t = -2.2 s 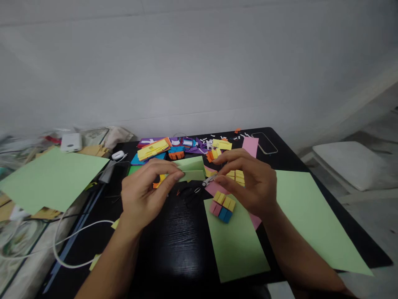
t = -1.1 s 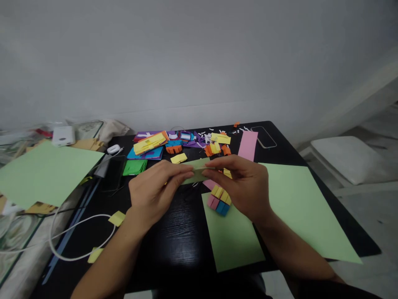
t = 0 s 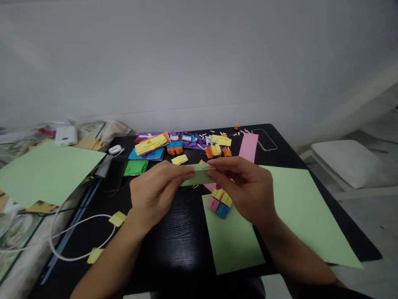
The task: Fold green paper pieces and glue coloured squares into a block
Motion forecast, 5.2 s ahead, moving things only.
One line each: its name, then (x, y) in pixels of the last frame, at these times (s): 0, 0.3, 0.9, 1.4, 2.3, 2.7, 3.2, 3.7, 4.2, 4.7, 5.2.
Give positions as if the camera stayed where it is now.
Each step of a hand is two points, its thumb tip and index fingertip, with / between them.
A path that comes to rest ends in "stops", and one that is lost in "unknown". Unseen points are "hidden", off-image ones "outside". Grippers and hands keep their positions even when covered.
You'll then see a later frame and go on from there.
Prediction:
left hand: (184, 173)/(193, 170) (183, 173)/(195, 172) (191, 176)/(195, 174) (189, 176)/(192, 176) (192, 173)/(195, 175) (197, 173)/(198, 174) (203, 175)/(196, 161) (197, 171)/(194, 159) (197, 173)/(200, 164) (192, 176)/(200, 173) (187, 166)/(184, 165)
right hand: (208, 172)/(207, 164) (208, 174)/(209, 162) (206, 175)/(208, 165) (201, 178)/(201, 163) (199, 182)/(199, 167) (199, 173)/(200, 170) (203, 166)/(207, 167) (207, 161)/(211, 163) (208, 159)/(209, 157) (201, 163)/(199, 164) (202, 170)/(201, 163)

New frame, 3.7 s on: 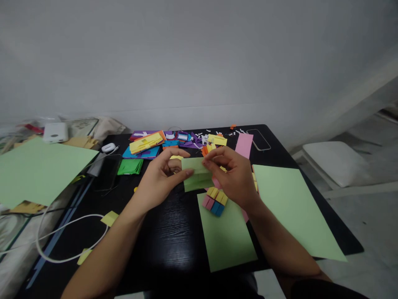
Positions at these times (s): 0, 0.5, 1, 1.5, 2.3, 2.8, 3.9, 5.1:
small folded light green paper: (197, 174) (199, 168) (197, 173) (191, 171) (193, 172) (196, 175) (195, 178) (195, 183)
left hand: (193, 170)/(189, 158) (193, 171)/(195, 162) (187, 174)/(195, 172) (182, 164)/(180, 164) (189, 176)/(187, 169) (193, 177)/(191, 177) (187, 170)/(189, 171) (193, 173)/(193, 170)
right hand: (202, 159)/(206, 162) (204, 157)/(204, 156) (196, 162)/(194, 163) (197, 168)/(196, 161) (198, 174)/(202, 165) (198, 172)/(200, 164) (197, 171)/(197, 167) (195, 169)/(196, 167)

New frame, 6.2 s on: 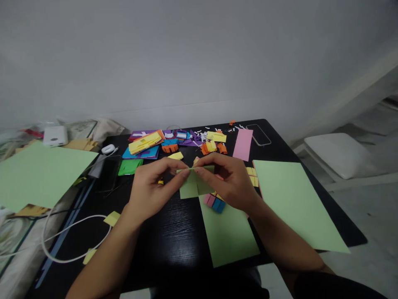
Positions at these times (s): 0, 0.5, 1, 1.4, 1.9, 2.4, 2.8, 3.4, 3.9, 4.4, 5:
small folded light green paper: (195, 183) (197, 183) (196, 185) (195, 185) (196, 182) (195, 177) (193, 175) (190, 161) (192, 164) (198, 151) (186, 155)
left hand: (187, 171)/(186, 172) (186, 171)/(185, 173) (188, 172)/(187, 174) (185, 172)/(185, 175) (183, 170)/(181, 174) (180, 167)/(180, 169) (179, 167)/(179, 168) (181, 162)/(179, 145) (185, 163)/(183, 159) (179, 160)/(175, 162) (177, 162)/(178, 162)
right hand: (195, 169)/(194, 170) (195, 168)/(195, 170) (194, 170)/(194, 171) (193, 171)/(194, 172) (195, 168)/(195, 169) (194, 165)/(197, 165) (198, 162)/(200, 163) (199, 160)/(198, 155) (203, 157)/(203, 147) (222, 142)/(223, 133) (201, 164)/(201, 159)

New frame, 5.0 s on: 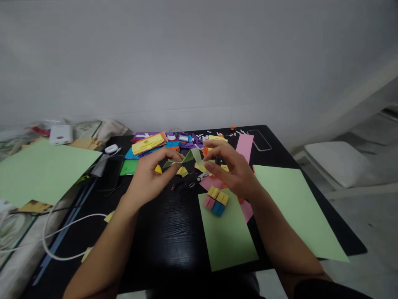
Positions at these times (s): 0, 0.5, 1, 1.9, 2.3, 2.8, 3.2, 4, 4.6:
small folded light green paper: (188, 157) (190, 164) (195, 161) (191, 168) (190, 201) (190, 198) (193, 200) stops
left hand: (179, 163)/(180, 163) (183, 166)/(184, 167) (175, 154)/(171, 148) (185, 163)/(192, 167) (187, 185)/(187, 175) (182, 188)/(175, 187) (184, 196)/(185, 181) (186, 196)/(186, 194) (188, 198)/(189, 193)
right hand: (203, 166)/(204, 162) (203, 169)/(197, 158) (205, 160)/(200, 162) (196, 167)/(196, 155) (193, 190)/(193, 192) (192, 191)/(190, 187) (190, 194)/(194, 183) (193, 194)/(193, 187) (193, 194)/(196, 189)

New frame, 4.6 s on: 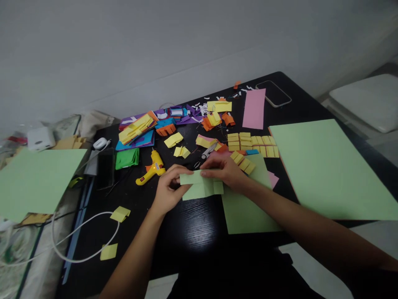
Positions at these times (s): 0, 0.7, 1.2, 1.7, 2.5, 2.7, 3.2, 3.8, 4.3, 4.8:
right hand: (198, 175)/(201, 168) (199, 178)/(199, 162) (199, 179)/(199, 168) (200, 181)/(197, 172) stops

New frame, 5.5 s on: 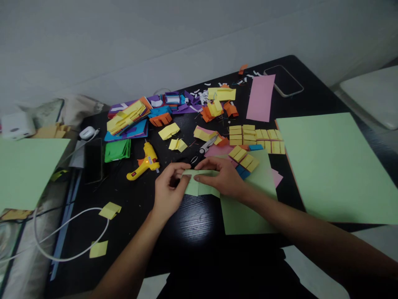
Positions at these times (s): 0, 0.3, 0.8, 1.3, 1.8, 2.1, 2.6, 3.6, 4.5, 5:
left hand: (190, 173)/(190, 168) (186, 173)/(187, 168) (189, 175)/(189, 169) (186, 174)/(186, 169) (188, 174)/(191, 171) (188, 175)/(191, 170) (190, 173)/(188, 170) (188, 178)/(192, 174) stops

